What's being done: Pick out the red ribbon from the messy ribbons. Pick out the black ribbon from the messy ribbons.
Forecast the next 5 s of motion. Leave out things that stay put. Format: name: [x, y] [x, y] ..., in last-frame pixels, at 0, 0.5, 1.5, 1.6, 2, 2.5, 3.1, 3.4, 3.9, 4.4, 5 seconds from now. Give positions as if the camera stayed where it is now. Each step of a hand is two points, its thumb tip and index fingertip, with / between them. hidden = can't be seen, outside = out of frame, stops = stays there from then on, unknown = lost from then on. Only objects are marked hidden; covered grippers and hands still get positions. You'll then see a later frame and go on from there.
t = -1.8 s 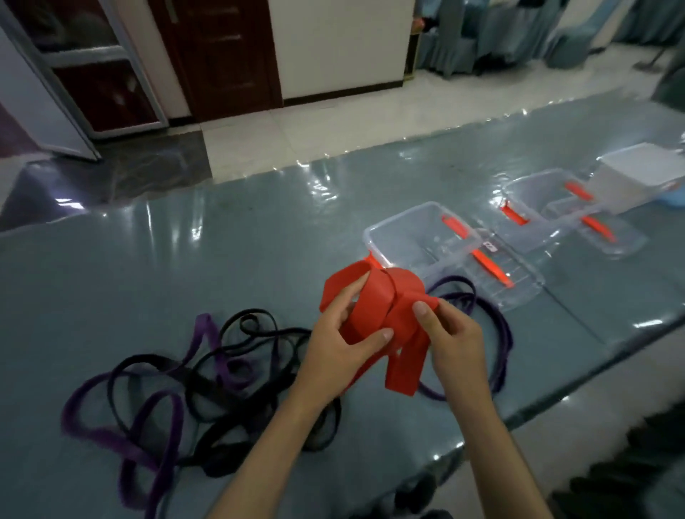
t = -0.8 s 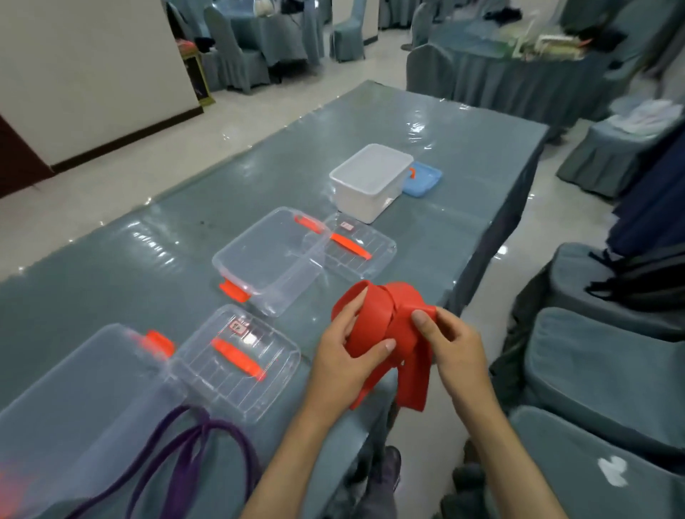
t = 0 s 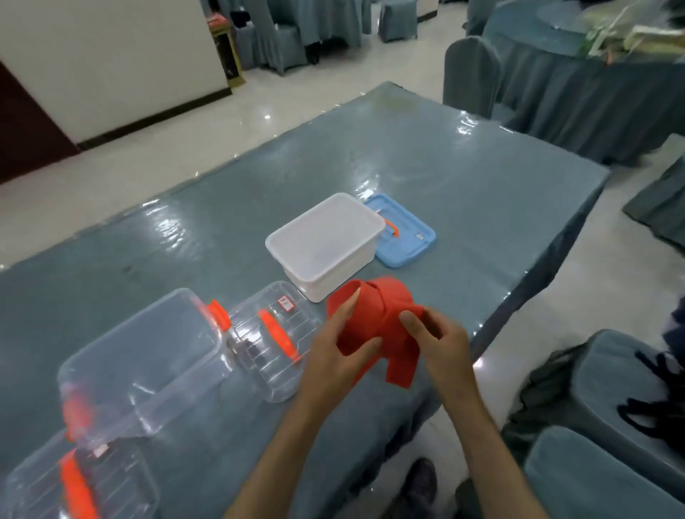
red ribbon: [379, 319] [402, 280] [392, 298] [396, 300] [396, 300] hidden hidden hidden hidden hidden hidden
left hand: [379, 341]/[360, 289] [400, 305]/[385, 274] [359, 342]/[337, 325] [355, 361]/[332, 342] outside/[253, 515] outside outside unknown
right hand: [403, 314]/[399, 320] [408, 273]/[411, 269] [391, 317]/[383, 308] [383, 322]/[375, 315] [318, 418]/[309, 418] outside outside outside outside outside outside

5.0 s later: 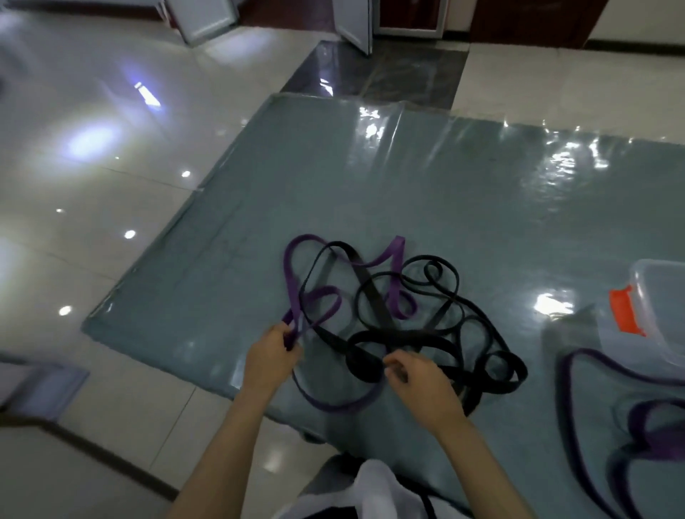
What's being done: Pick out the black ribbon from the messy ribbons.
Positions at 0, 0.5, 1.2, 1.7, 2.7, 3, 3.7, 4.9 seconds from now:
purple ribbon: [316, 300] [291, 312] [288, 301] [304, 305] [311, 303] [319, 310] [323, 297] [329, 290]
left hand: [296, 345]/[290, 345] [273, 337]/[264, 335] [251, 288]/[247, 287] [273, 333]/[275, 317] [340, 337]/[351, 330] [360, 384]/[352, 360] [324, 360]/[327, 367] [328, 321]/[333, 331]
right hand: [387, 370]/[385, 363] [347, 392]/[342, 361] [313, 381]/[327, 364] [361, 364]/[359, 338] [346, 356]/[343, 360] [385, 353]/[387, 336] [399, 338]/[403, 321] [380, 336]/[390, 336]

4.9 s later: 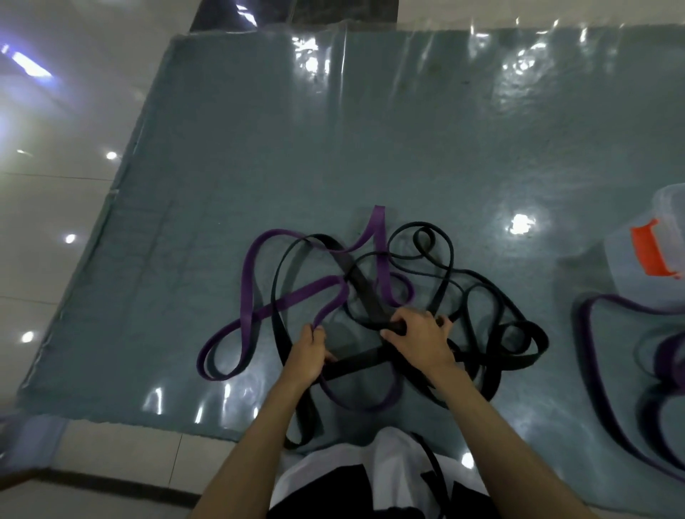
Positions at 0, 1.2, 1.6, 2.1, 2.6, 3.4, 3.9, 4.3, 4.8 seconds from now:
black ribbon bunch: [433, 316] [436, 324] [442, 330] [439, 313] [424, 315] stops
purple ribbon: [310, 291] [302, 307] [309, 321] [308, 310] stops
left hand: [317, 326]/[327, 335] [273, 328]/[283, 340] [329, 365]/[334, 390] [309, 365]/[303, 358] [232, 341]/[235, 336] [211, 355]/[199, 317] [209, 372]/[196, 329] [203, 379]/[201, 368] [271, 330]/[255, 309]
right hand: [381, 331]/[392, 328] [508, 322]/[506, 319] [469, 332]/[507, 317] [404, 328]/[402, 311] [377, 343]/[373, 335] [385, 352]/[381, 343] stops

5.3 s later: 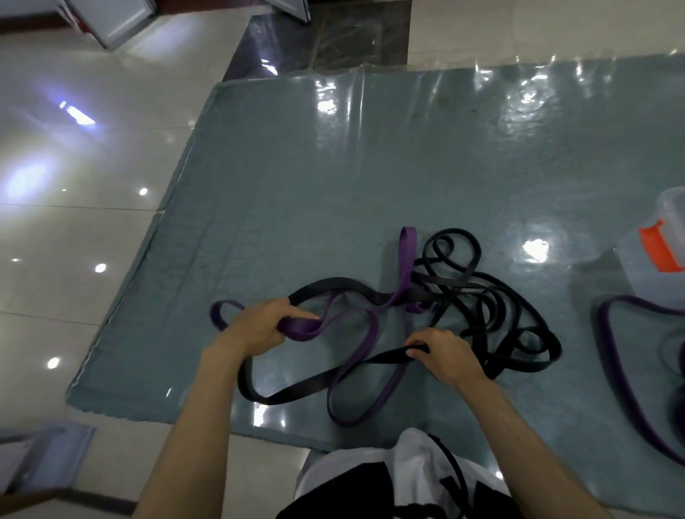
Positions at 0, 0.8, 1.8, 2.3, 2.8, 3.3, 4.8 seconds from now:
black ribbon bunch: [447, 310] [449, 314] [451, 319] [444, 313] [451, 316] [481, 324] [494, 343]
purple ribbon: [337, 319] [316, 302] [316, 312] [300, 314] [317, 317] [326, 314] [349, 299]
left hand: [280, 331]/[317, 317] [255, 301]/[246, 284] [283, 363]/[253, 345] [273, 392]/[253, 376] [273, 366]/[243, 352] [314, 358]/[277, 327] [507, 312]/[505, 303]
right hand: [410, 349]/[406, 344] [413, 358]/[411, 353] [398, 372]/[402, 344] [390, 334]/[384, 295] [417, 313]/[409, 306] [565, 326]/[568, 295] [525, 340]/[519, 334]

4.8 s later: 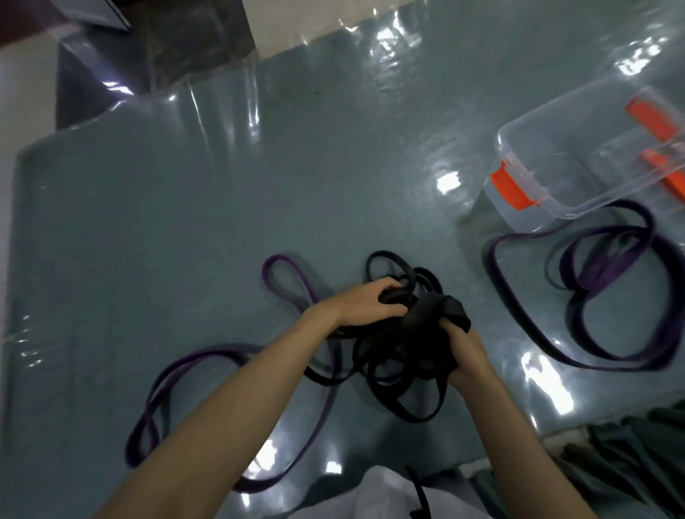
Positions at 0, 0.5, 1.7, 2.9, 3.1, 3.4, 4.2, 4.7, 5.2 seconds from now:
black ribbon bunch: [407, 337] [443, 347] [518, 381] outside outside outside outside outside outside
left hand: [405, 308]/[404, 292] [445, 356]/[441, 310] [562, 405]/[548, 360] outside outside outside outside outside outside
right hand: [434, 320]/[428, 315] [478, 356]/[501, 336] [604, 443]/[556, 403] outside outside outside outside outside outside

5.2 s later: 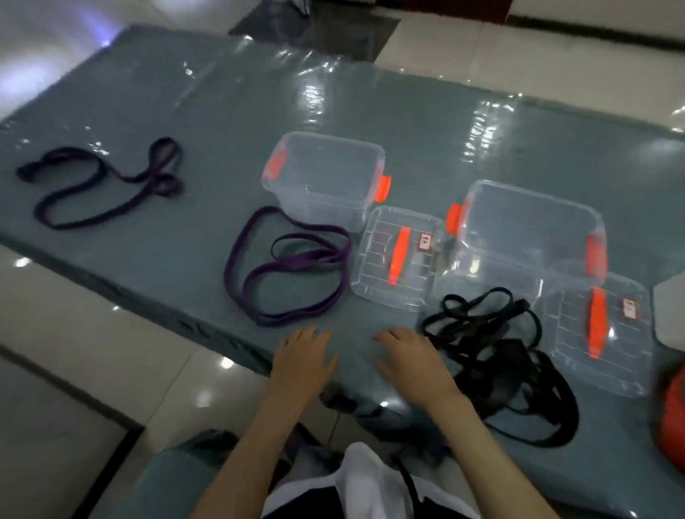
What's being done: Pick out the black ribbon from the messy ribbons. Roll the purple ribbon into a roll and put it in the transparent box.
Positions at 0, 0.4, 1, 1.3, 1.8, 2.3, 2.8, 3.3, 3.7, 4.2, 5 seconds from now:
purple ribbon: [107, 182] [107, 182] [107, 182] [107, 182] [107, 182] [107, 194] [108, 208] [106, 216] [131, 215] [208, 222] [257, 266]
left hand: [335, 352]/[328, 330] [193, 346]/[194, 331] [98, 278]/[103, 268] [82, 234]/[86, 222] [80, 169]/[99, 150] [74, 179]/[75, 182] [59, 214]/[80, 195] [67, 206]/[79, 197] [85, 198]/[85, 185] [160, 207]/[153, 185] [217, 260]/[236, 228]
right hand: [376, 357]/[373, 335] [231, 331]/[233, 316] [142, 264]/[147, 258] [133, 234]/[140, 229] [146, 204]/[158, 172] [142, 194]/[137, 154] [128, 190]/[138, 187] [108, 206]/[112, 205] [149, 213]/[144, 205] [227, 232]/[229, 221] [299, 272]/[320, 268]

